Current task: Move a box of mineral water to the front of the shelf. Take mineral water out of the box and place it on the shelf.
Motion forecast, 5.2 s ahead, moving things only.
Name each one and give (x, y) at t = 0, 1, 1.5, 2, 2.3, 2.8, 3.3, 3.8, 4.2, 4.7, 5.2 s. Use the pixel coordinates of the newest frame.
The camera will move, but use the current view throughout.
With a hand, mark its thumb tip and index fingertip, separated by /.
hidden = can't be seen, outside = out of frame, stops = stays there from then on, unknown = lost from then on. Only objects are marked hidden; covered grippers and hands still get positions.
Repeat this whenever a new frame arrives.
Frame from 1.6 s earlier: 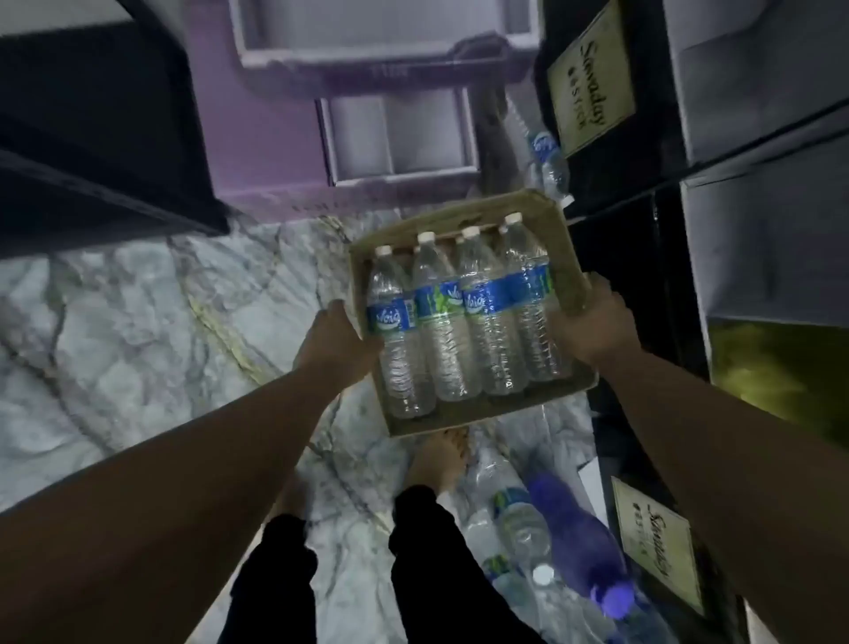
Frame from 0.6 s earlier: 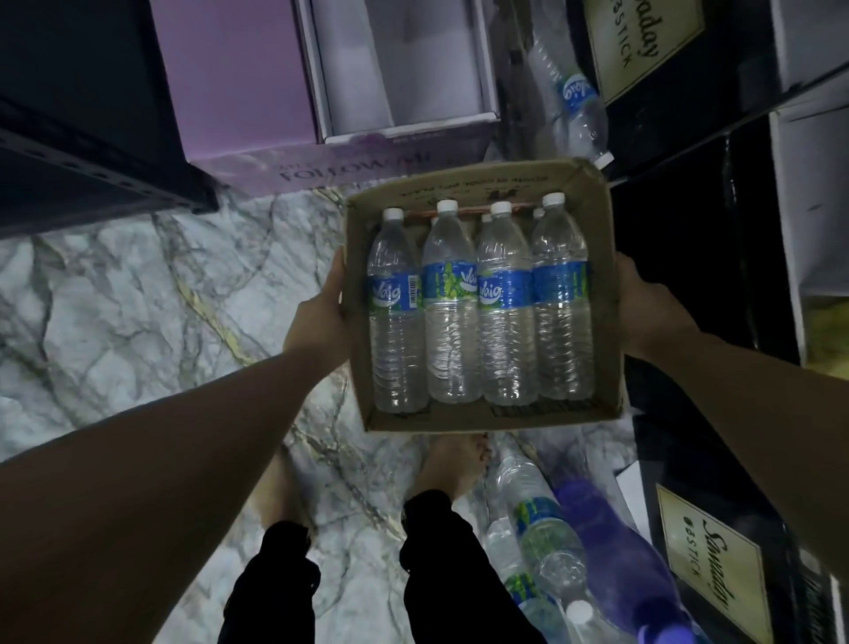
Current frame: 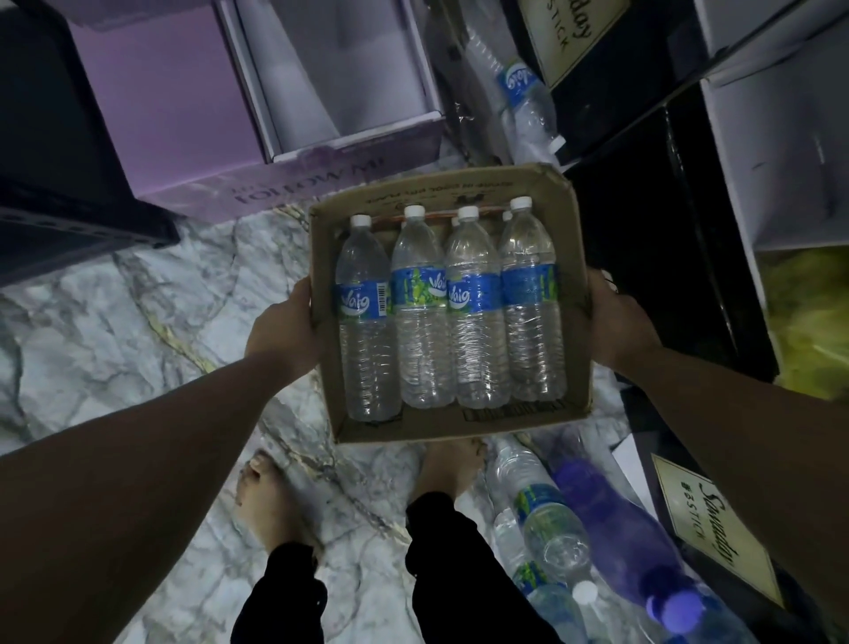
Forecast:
open cardboard box: (451, 305) outside outside outside outside outside outside stops
clear water bottle with blue label: (422, 311) (422, 311) (422, 311) (422, 311) (422, 311) (422, 311) (422, 311) (143, 413) (119, 425) (111, 422) (65, 433)
clear water bottle with blue label: (476, 311) (476, 311) (476, 311) (476, 311) (476, 311) (476, 311) (476, 311) (192, 402) (182, 403) (168, 401) (156, 391)
left hand: (326, 311)/(313, 288) outside outside outside outside outside outside (17, 412)/(23, 380) outside outside outside
right hand: (564, 308)/(570, 281) (334, 390)/(338, 345) (5, 495)/(11, 427) (35, 426)/(46, 403) (100, 417)/(112, 385) (81, 420)/(89, 381) (23, 411)/(59, 377) (23, 394)/(34, 382) outside outside outside

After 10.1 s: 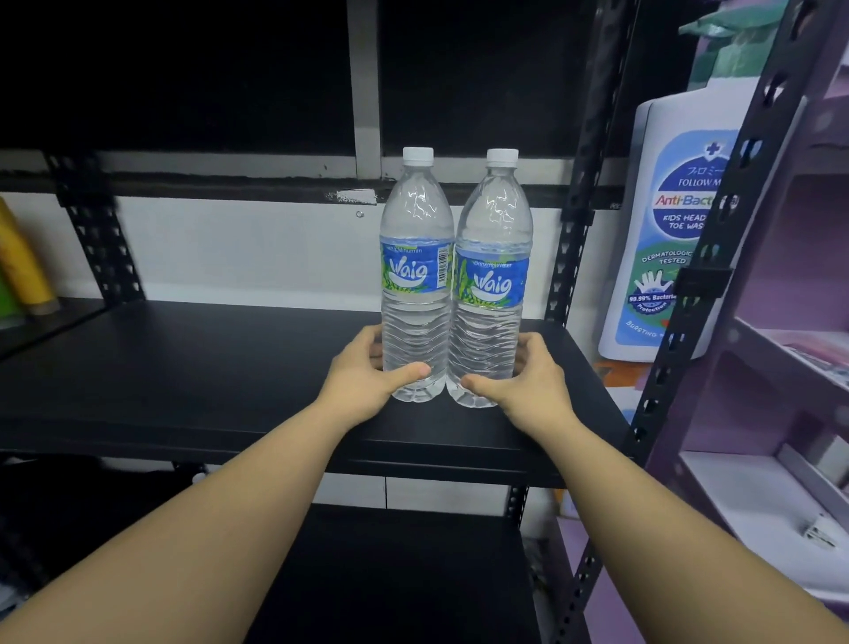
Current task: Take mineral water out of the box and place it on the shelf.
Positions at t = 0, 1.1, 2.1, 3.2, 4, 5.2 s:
clear water bottle with blue label: (415, 281) (440, 248) (443, 253) (434, 155) stops
clear water bottle with blue label: (490, 284) (485, 254) stops
left hand: (431, 372)/(399, 335) (438, 335)/(404, 315) (431, 336)/(411, 321) (436, 361)/(406, 342) (405, 592)/(395, 507) outside
right hand: (464, 382)/(501, 343) (464, 339)/(502, 317) (469, 335)/(500, 329) (460, 399)/(488, 372) (462, 612)/(474, 545) outside

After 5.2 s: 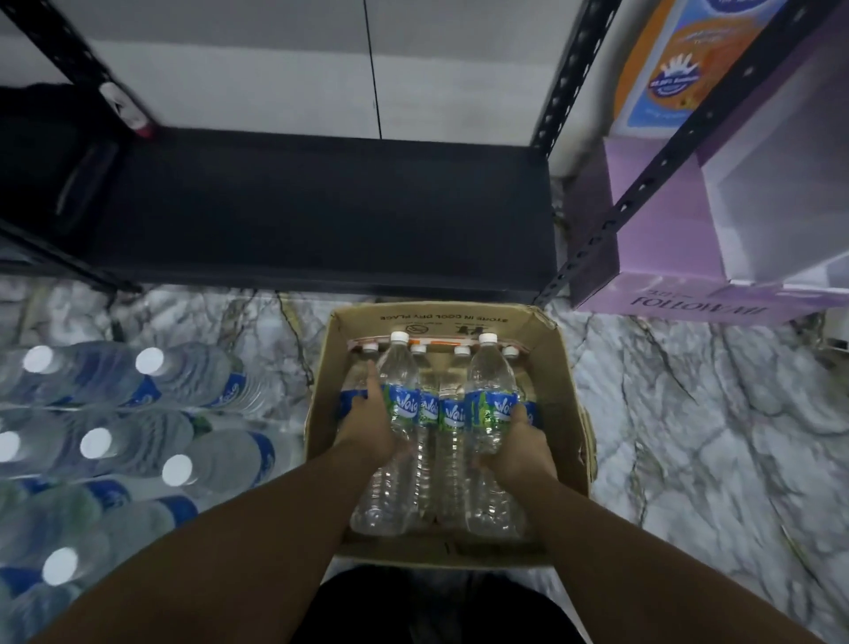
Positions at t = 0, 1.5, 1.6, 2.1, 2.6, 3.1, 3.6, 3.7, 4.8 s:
clear water bottle with blue label: (391, 432) (387, 407) (371, 374) hidden hidden hidden hidden hidden hidden
clear water bottle with blue label: (492, 432) (486, 429) (500, 405) hidden hidden hidden hidden hidden hidden
left hand: (410, 447)/(368, 363) (416, 430)/(385, 388) (404, 402)/(373, 355) unknown
right hand: (484, 460)/(513, 414) (465, 456)/(498, 414) (459, 437)/(505, 393) unknown

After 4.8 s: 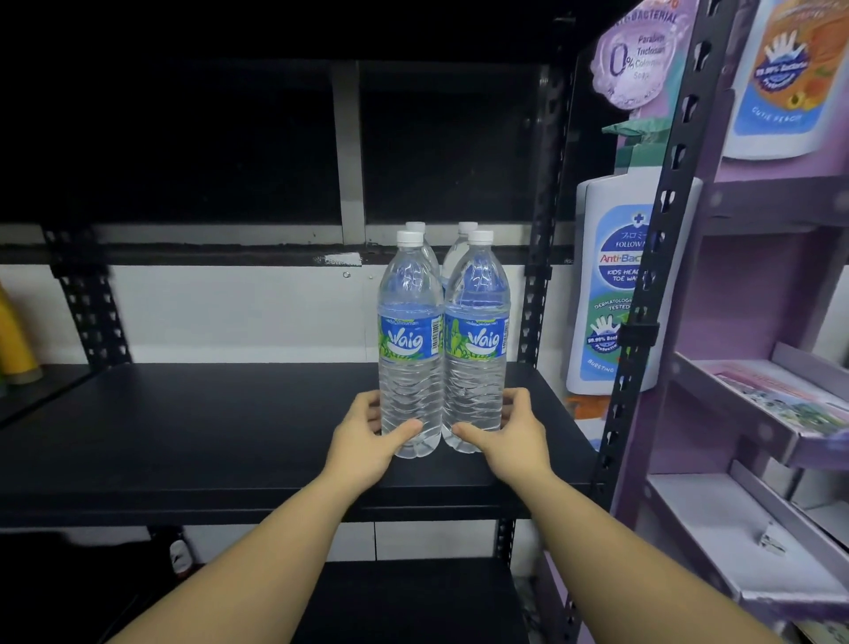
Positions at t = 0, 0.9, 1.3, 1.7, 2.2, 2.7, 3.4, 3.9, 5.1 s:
clear water bottle with blue label: (410, 348) (413, 332) stops
clear water bottle with blue label: (475, 345) (469, 331) stops
left hand: (420, 424)/(390, 395) (419, 395)/(390, 380) (421, 404)/(396, 380) (421, 403)/(396, 381) (418, 428)/(386, 404) outside/(415, 589) outside outside outside
right hand: (457, 431)/(493, 401) (453, 400)/(482, 375) (457, 403)/(485, 390) (455, 405)/(487, 396) (451, 430)/(486, 409) outside/(480, 617) outside outside outside

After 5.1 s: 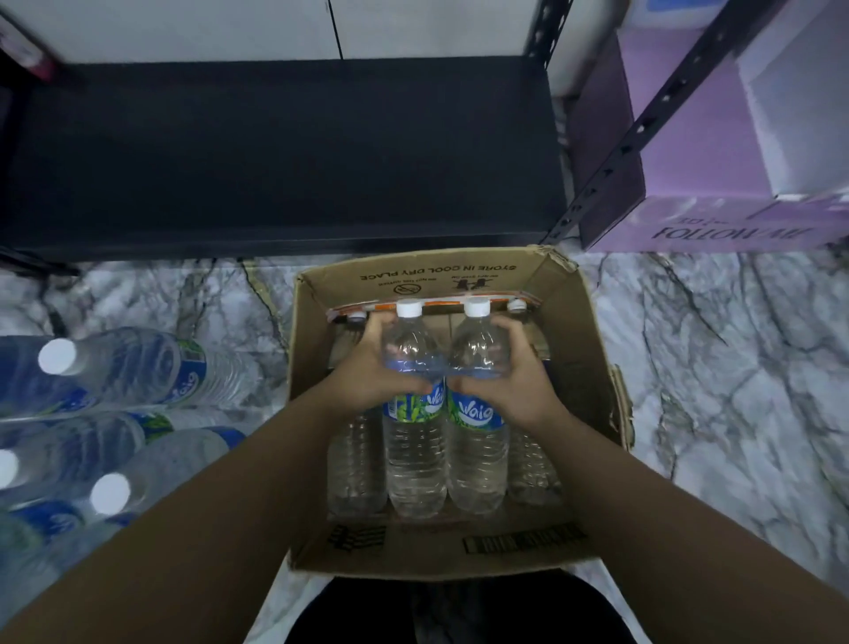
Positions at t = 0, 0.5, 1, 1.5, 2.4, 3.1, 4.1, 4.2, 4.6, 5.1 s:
clear water bottle with blue label: (414, 409) (411, 441) hidden hidden hidden hidden hidden hidden hidden hidden
clear water bottle with blue label: (478, 406) (487, 437) hidden hidden hidden hidden hidden hidden hidden hidden
left hand: (431, 392)/(405, 326) (430, 431)/(410, 361) (398, 326)/(308, 145) unknown
right hand: (451, 384)/(483, 328) (464, 411)/(488, 359) (518, 303)/(564, 138) unknown

